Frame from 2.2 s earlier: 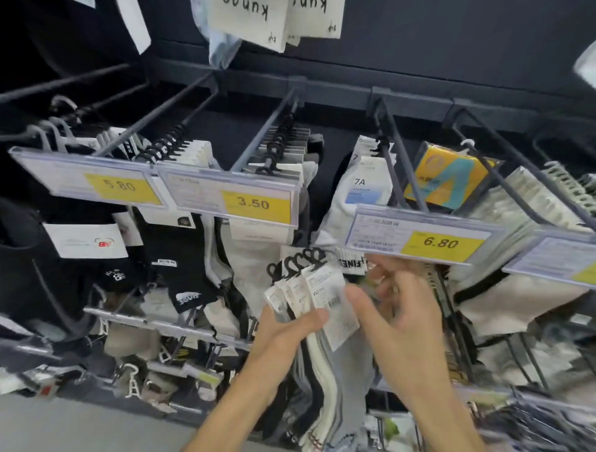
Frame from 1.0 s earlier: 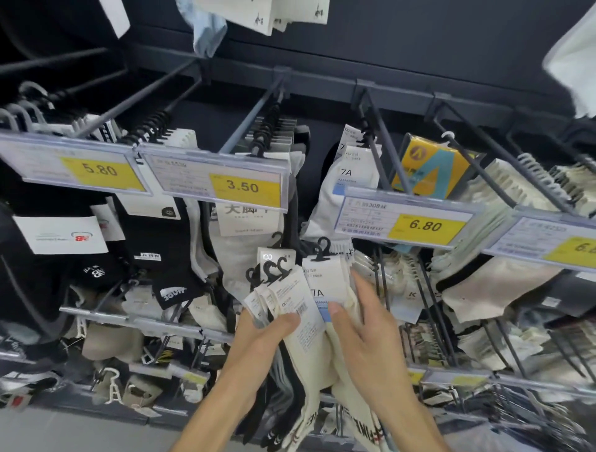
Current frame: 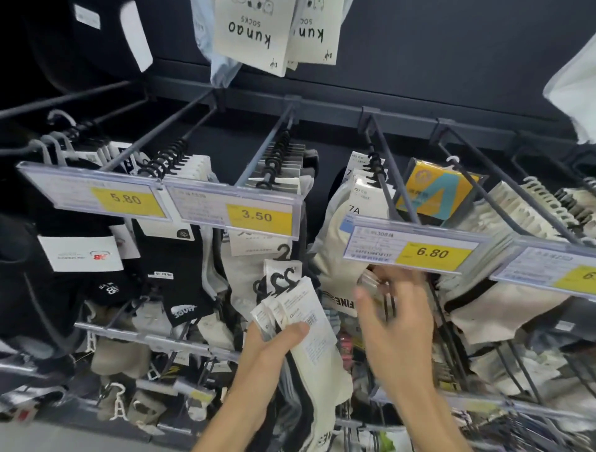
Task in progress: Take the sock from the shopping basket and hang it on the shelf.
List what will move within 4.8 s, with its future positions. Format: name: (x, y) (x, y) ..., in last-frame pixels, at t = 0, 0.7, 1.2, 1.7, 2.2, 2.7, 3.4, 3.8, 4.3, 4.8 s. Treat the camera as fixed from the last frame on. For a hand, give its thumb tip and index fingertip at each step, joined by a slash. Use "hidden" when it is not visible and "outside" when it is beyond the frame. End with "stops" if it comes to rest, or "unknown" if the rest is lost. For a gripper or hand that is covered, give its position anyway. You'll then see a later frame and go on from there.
black and cream 7A socks bunch: (317, 363) (339, 390) (348, 380) (380, 281) (343, 255) stops
grey FINE socks with 7A label: (287, 382) (309, 387) (311, 385) (323, 364) (321, 359) (350, 362) (372, 353) (378, 291) (370, 280) (382, 293)
black socks with grey stripes: (270, 391) (292, 399) (293, 401) (292, 351) (282, 343) (294, 345) (300, 345) (311, 343) (310, 353) (314, 380)
left hand: (312, 328)/(296, 305) (348, 333)/(340, 307) (344, 328)/(335, 295) (324, 321)/(325, 302) (311, 300)/(315, 286) (325, 306)/(319, 294) (304, 292)/(335, 317) (324, 320)/(332, 308) (324, 327)/(309, 311) (325, 354)/(312, 331)
right hand: (353, 284)/(362, 257) (343, 358)/(346, 315) (332, 358)/(336, 316) (387, 245)/(390, 233) (359, 272)/(372, 245) (364, 324)/(354, 306) (377, 320)/(378, 288) (397, 258)/(402, 242) (384, 250)/(402, 211) (381, 249)/(407, 192)

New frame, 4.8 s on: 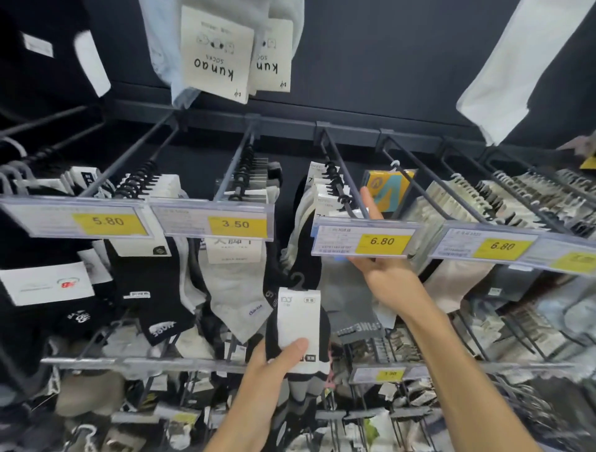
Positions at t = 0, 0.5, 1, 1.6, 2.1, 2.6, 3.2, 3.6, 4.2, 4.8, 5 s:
grey FINE socks with 7A label: (349, 284) (308, 273) (308, 273) (308, 273) (308, 273) (308, 273) hidden hidden hidden hidden hidden
black socks with grey stripes: (298, 368) (413, 373) outside outside outside outside outside outside outside stops
left hand: (305, 343)/(292, 326) (415, 349)/(405, 324) outside outside outside outside outside outside outside outside outside
right hand: (344, 244)/(360, 193) (382, 257)/(367, 260) outside outside outside outside outside outside outside outside outside

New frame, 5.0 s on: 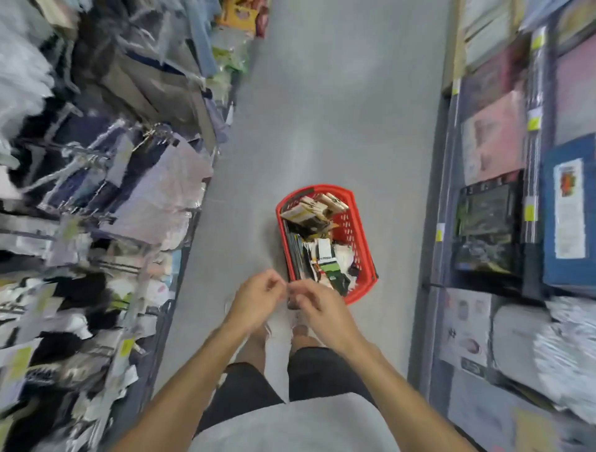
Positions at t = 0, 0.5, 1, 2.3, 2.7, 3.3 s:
green striped socks: (330, 266) (332, 261) (328, 255) hidden hidden outside
left hand: (281, 285)/(285, 293) (307, 277)/(311, 281) (324, 264)/(303, 263) unknown
right hand: (301, 296)/(286, 286) (333, 287)/(332, 279) (334, 270)/(335, 258) unknown

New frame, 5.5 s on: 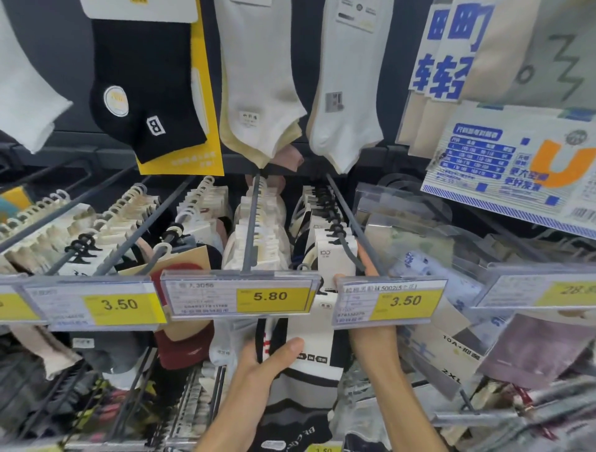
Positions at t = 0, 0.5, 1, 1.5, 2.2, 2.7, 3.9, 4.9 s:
black socks with grey stripes: (307, 377) (307, 392) (317, 417) (357, 359) (340, 338) hidden hidden hidden
black socks with white label: (270, 349) (275, 347) (283, 360) (284, 367) (289, 371) (311, 378) (311, 357) (311, 357)
left hand: (306, 349)/(278, 324) (297, 352)/(310, 337) (301, 351)/(316, 341) (282, 348)/(272, 345) (291, 357)/(290, 356) (313, 365)/(320, 347) outside outside
right hand: (343, 297)/(339, 295) (322, 347)/(336, 325) (327, 375)/(332, 345) (370, 305)/(366, 286) (357, 296)/(352, 276) (324, 343)/(339, 315) outside outside

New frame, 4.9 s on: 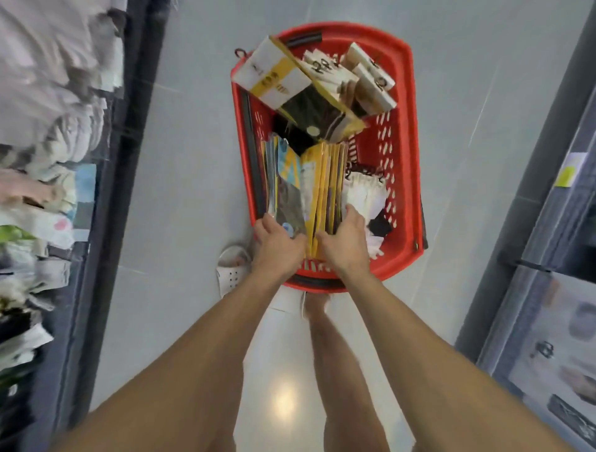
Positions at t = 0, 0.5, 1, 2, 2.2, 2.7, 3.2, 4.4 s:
yellow and white sock packs: (333, 191) (335, 185) (336, 188) (122, 218) hidden hidden hidden hidden
yellow and white sock packs: (321, 191) (324, 185) (324, 189) (164, 221) hidden hidden hidden hidden
single yellow and white sock pack: (311, 191) (315, 185) (313, 190) (147, 227) hidden hidden hidden hidden
blue and orange sock packs: (284, 186) (289, 178) (287, 175) (164, 281) hidden hidden hidden hidden
left hand: (301, 234)/(269, 214) (315, 220)/(286, 203) (294, 213)/(275, 190) (201, 287)/(184, 195) unknown
right hand: (318, 231)/(341, 210) (324, 227)/(335, 221) (316, 219)/(338, 206) (209, 346)/(189, 192) unknown

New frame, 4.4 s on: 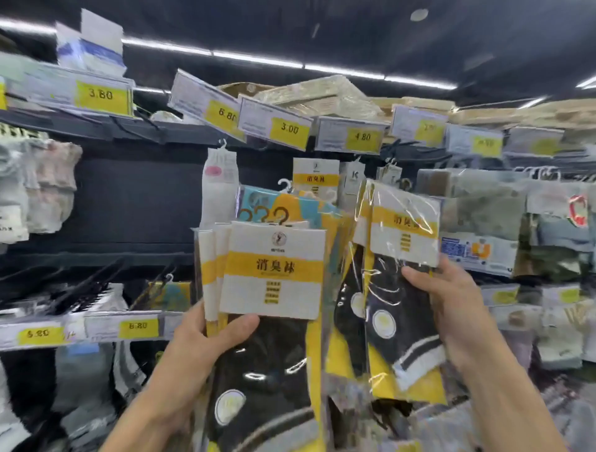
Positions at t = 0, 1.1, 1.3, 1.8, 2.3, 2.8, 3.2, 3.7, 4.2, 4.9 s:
yellow and white sock packs: (399, 289) (334, 211) (326, 209) (322, 199) stops
yellow and white sock packs: (268, 336) (263, 309) (275, 305) (305, 293) (347, 276) (339, 215) (328, 211) (332, 201) stops
single yellow and white sock pack: (209, 326) (203, 321) (216, 318) (247, 310) (275, 315) (235, 332) (243, 335) (284, 321) (348, 257) (324, 216)
blue and orange sock packs: (293, 219) (291, 246) (299, 243) (281, 218) (283, 226) (273, 262) (281, 264) (292, 235) (264, 300) (242, 335)
left hand: (254, 325)/(253, 289) (245, 310)/(240, 289) (257, 304)/(251, 285) (270, 290)/(268, 274) (273, 288)/(270, 274) (217, 308)/(225, 291) (224, 310)/(229, 293) (269, 294)/(270, 278) (251, 310)/(256, 292) (235, 345)/(209, 310)
right hand: (400, 276)/(396, 250) (334, 206)/(337, 189) (326, 208)/(334, 188) (302, 282)/(315, 245) (351, 242)/(350, 226) (339, 188)/(343, 172) (330, 192)/(339, 173) (298, 284)/(302, 240) (354, 220)/(366, 196) (341, 226)/(354, 195)

